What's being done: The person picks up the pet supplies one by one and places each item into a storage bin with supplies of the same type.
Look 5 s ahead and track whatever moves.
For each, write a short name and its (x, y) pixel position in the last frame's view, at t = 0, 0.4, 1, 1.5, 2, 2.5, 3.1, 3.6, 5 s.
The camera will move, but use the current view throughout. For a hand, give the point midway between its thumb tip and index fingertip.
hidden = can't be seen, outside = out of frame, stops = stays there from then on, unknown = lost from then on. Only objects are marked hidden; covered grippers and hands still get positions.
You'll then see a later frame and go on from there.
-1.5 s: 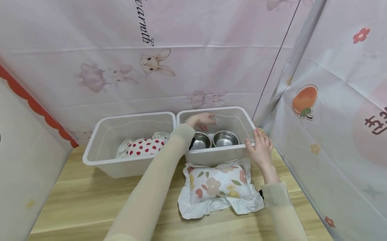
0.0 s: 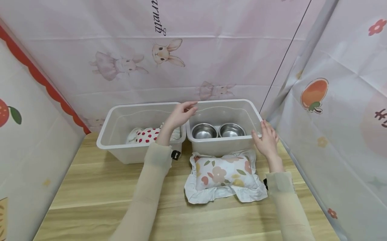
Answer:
left hand: (194, 105) (167, 114) (150, 130) (129, 138) (104, 143) (102, 140) (102, 137) (103, 135) (104, 135)
right hand: (254, 126) (254, 126) (255, 138) (239, 160) (236, 167) (236, 168) (234, 170) stops

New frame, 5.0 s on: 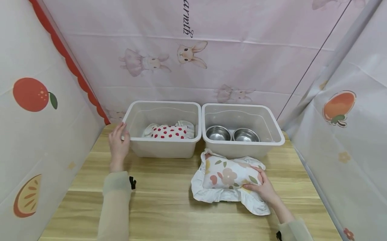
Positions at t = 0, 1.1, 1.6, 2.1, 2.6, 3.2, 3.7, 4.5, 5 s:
floral pillow with white ruffle: (232, 176) (232, 175) (234, 173) (234, 171) (234, 170) (234, 165) (234, 161) (229, 152) (225, 146)
right hand: (245, 176) (247, 173) (248, 172) (249, 169) (250, 167) (250, 163) (251, 158) (246, 149) (241, 144)

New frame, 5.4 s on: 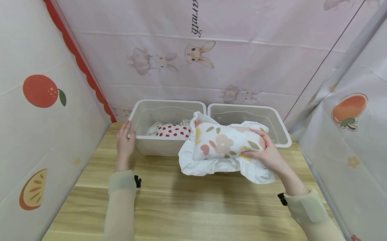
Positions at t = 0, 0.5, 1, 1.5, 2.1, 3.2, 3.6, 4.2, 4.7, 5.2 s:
floral pillow with white ruffle: (227, 143) (222, 138) (218, 134) (214, 130) (208, 126) (199, 120) (195, 116) (190, 114) (187, 113) (183, 113)
right hand: (244, 141) (239, 136) (235, 131) (230, 129) (223, 125) (214, 118) (210, 115) (205, 111) (200, 110) (196, 110)

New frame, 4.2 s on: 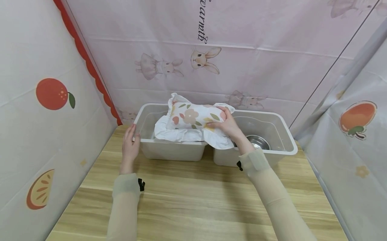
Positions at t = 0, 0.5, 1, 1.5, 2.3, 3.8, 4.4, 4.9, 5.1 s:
floral pillow with white ruffle: (195, 118) (191, 117) (188, 117) (185, 116) (180, 117) (173, 120) (172, 123) (172, 126) (171, 127)
right hand: (209, 116) (205, 115) (201, 114) (198, 114) (192, 113) (183, 116) (182, 118) (180, 121) (180, 122)

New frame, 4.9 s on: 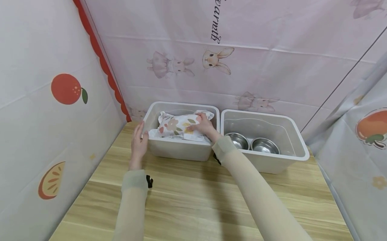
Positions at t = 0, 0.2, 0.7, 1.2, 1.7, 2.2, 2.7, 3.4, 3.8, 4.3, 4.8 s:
right hand: (189, 121) (189, 121) (189, 123) (188, 124) (188, 125) (189, 125) (190, 126) (191, 127) (193, 127) (193, 127) (193, 130)

